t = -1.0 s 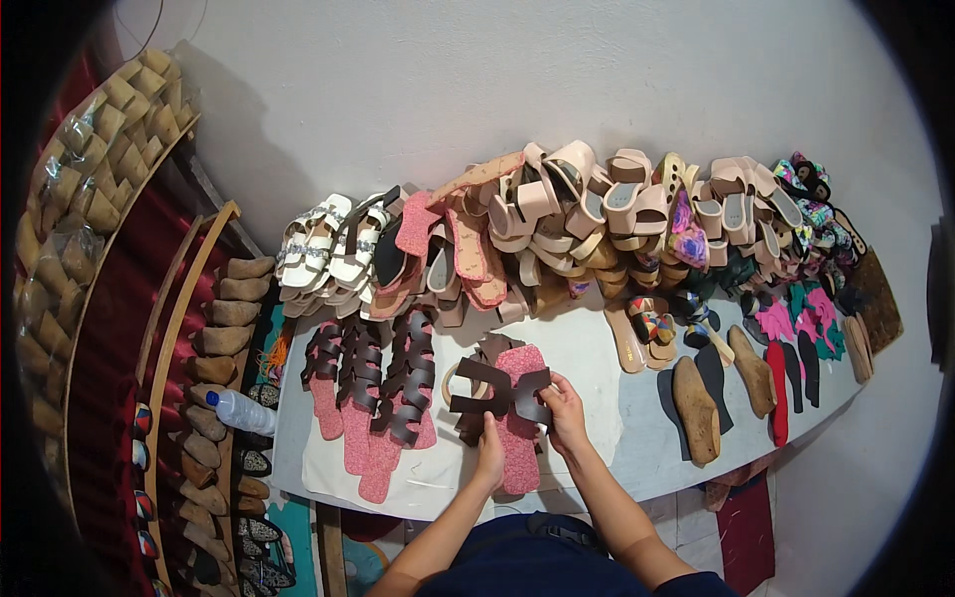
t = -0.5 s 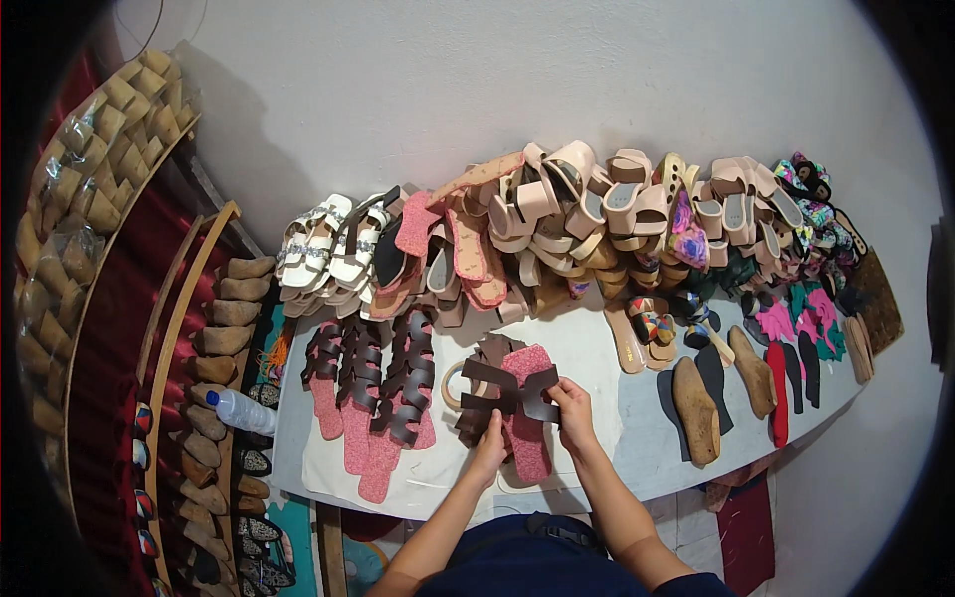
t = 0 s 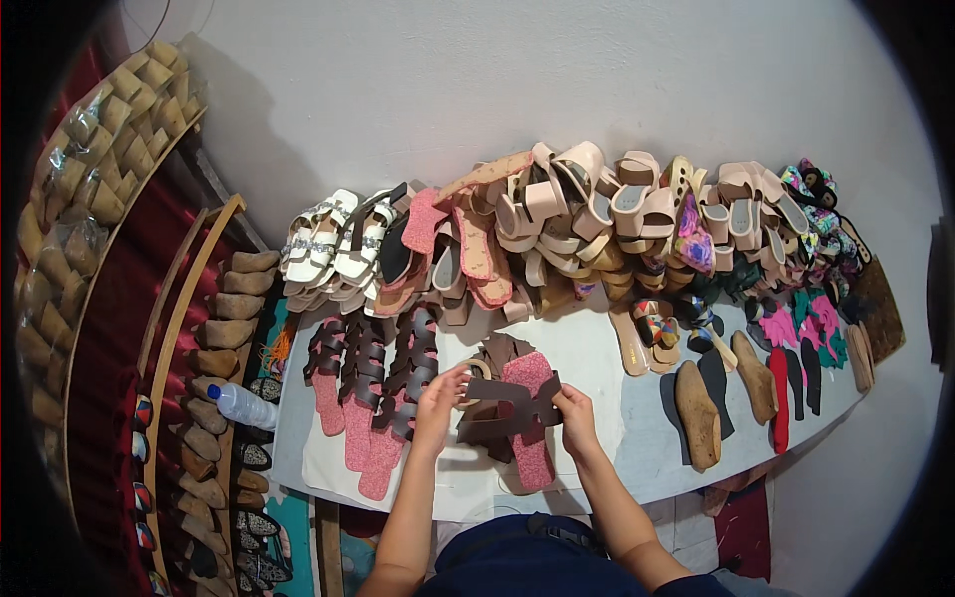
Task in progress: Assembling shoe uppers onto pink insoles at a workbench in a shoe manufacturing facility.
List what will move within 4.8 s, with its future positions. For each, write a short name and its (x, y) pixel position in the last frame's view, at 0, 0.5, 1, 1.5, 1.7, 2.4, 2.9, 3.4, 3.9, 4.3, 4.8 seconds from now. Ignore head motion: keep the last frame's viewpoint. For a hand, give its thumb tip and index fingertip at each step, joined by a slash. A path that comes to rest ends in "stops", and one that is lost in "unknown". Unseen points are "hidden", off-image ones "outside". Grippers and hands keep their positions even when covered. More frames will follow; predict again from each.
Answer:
dark brown H-shaped upper: (516, 407) (525, 408) (522, 410) (519, 411) (514, 412) (534, 394) (530, 393) (523, 391) (527, 391) (527, 390) (515, 391)
left hand: (447, 378)/(461, 369) (485, 401)/(485, 389) (491, 410)/(493, 394) (497, 415)/(501, 397) (491, 416)/(497, 400) (476, 406)/(476, 392) (499, 421)/(495, 398) (494, 414)/(495, 401) (504, 420)/(506, 405) stops
right hand: (553, 390)/(544, 389) (552, 395)/(543, 394) (545, 397)/(540, 404) (542, 397)/(534, 403) (537, 401)/(531, 405) (555, 389)/(548, 389) (553, 388)/(548, 388) (548, 387)/(541, 388) (550, 385)/(544, 387) (550, 384)/(543, 385) (539, 383)/(533, 385)

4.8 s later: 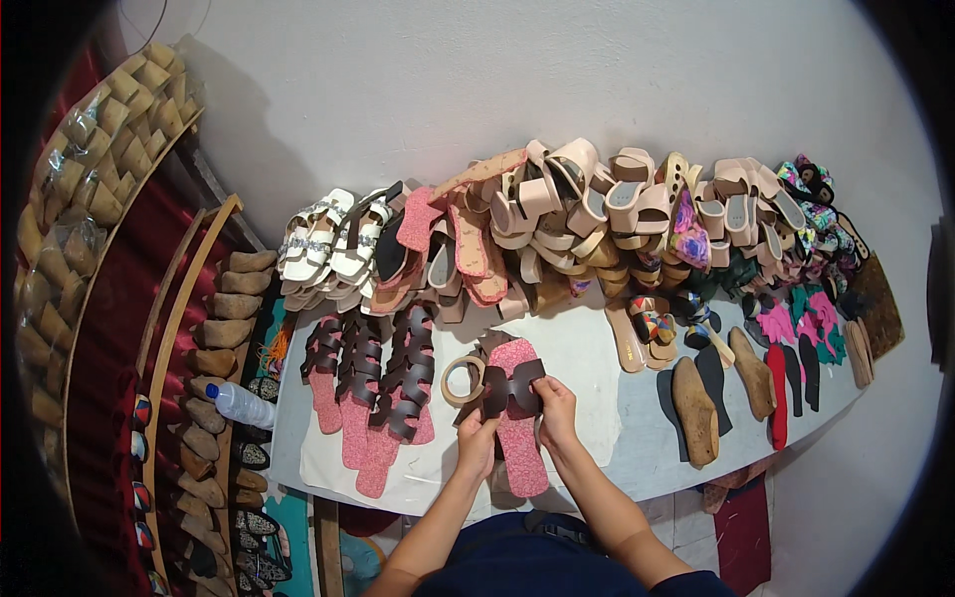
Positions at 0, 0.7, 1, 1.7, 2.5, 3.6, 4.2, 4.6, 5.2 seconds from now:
left hand: (500, 415)/(501, 400) (483, 406)/(485, 396) (488, 405)/(489, 398) (493, 406)/(495, 397) (496, 410)/(494, 397) stops
right hand: (536, 380)/(530, 381) (540, 407)/(539, 384) (534, 411)/(534, 395) (526, 406)/(524, 391) (526, 411)/(528, 397) (527, 411)/(522, 403) stops

